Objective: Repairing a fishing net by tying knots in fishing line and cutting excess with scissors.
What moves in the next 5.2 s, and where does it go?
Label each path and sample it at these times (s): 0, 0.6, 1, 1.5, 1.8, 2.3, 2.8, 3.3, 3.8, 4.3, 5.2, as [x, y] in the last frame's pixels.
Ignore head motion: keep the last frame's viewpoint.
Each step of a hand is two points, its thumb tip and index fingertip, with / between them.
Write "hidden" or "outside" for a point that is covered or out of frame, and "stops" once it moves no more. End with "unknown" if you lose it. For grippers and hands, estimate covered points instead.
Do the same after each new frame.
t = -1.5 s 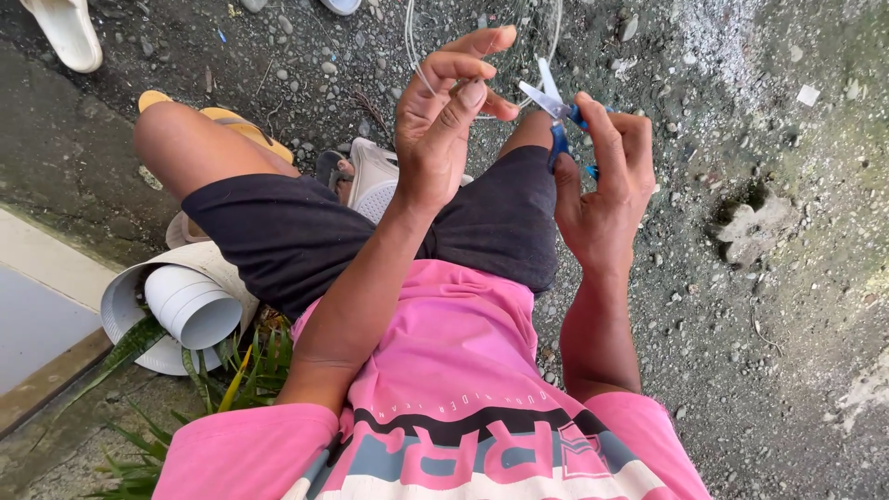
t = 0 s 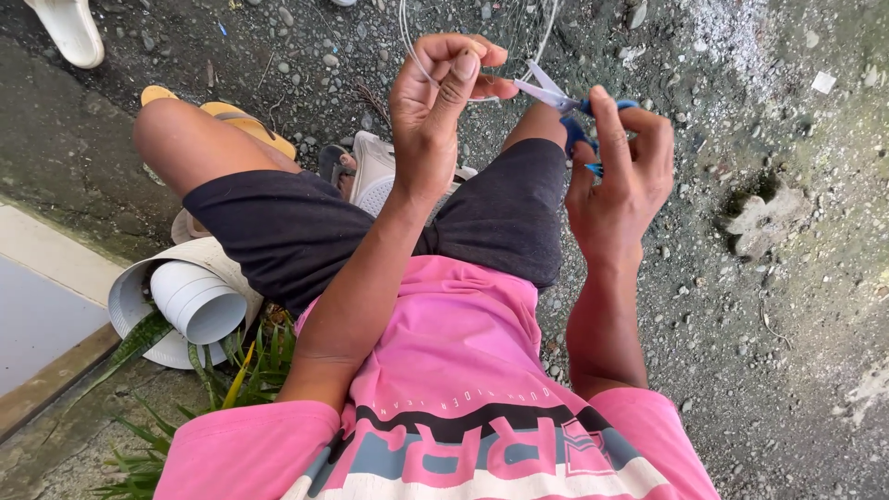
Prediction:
blue-handled scissors: [574, 108] [577, 97] [578, 108] [599, 76] [648, 12] [679, 85] [682, 95] [709, 100] [659, 104] [609, 89] [666, 118]
slim teal-tipped netting tool: [593, 168] [596, 162] [606, 163] [604, 138] [596, 87] [625, 146] [648, 151] [675, 167] [628, 168] [593, 150] [642, 171]
clear fishing net with nylon line: [479, 99] [490, 107] [487, 100] [509, 84] [526, 74] [536, 125] [542, 129] [582, 65] outside [501, 45] [563, 84]
left hand: [469, 63]/[483, 56] [490, 73]/[503, 65] [475, 63]/[486, 60] [457, 26]/[463, 33] [497, 15]/[510, 7] [502, 43]/[501, 45] [505, 41]/[503, 59] outside/[551, 2] outside outside [479, 28]/[496, 23]
right hand: [592, 133]/[598, 91] [636, 123]/[608, 77] [604, 129]/[605, 89] [577, 113]/[574, 70] [638, 45]/[634, 1] [656, 109]/[668, 64] [652, 117]/[661, 80] [668, 128]/[682, 83] [617, 130]/[643, 88] [573, 113]/[589, 76] [630, 142]/[648, 110]

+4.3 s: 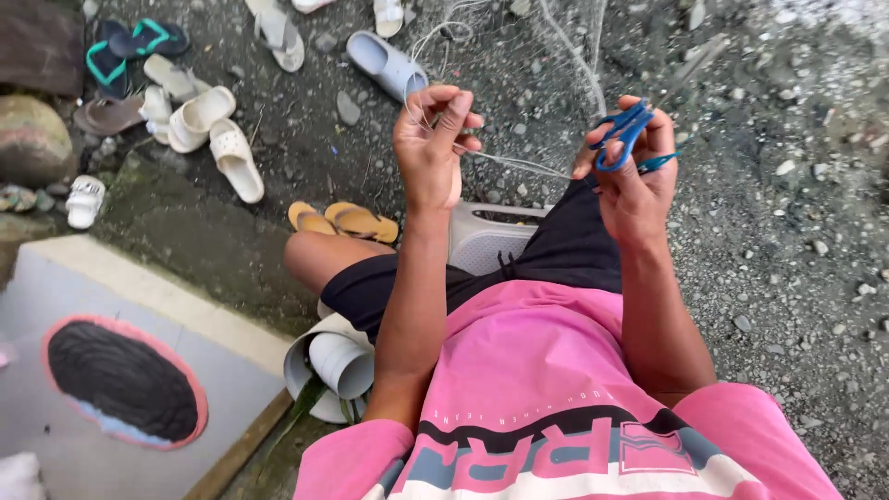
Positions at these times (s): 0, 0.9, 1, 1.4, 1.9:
blue-handled scissors: [642, 114] [712, 120] [724, 122] [753, 131] [719, 120]
slim teal-tipped netting tool: [643, 168] [703, 173] [714, 178] [742, 185] [713, 172]
clear fishing net with nylon line: [535, 111] [599, 122] [612, 119] [646, 118] [611, 106]
left hand: [462, 102]/[453, 96] [514, 104]/[530, 93] [542, 98]/[566, 87] [608, 77]/[616, 79] [553, 102]/[555, 100]
right hand: [613, 143]/[622, 108] [679, 152]/[693, 117] [686, 156]/[703, 122] [715, 163]/[727, 128] [686, 152]/[698, 116]

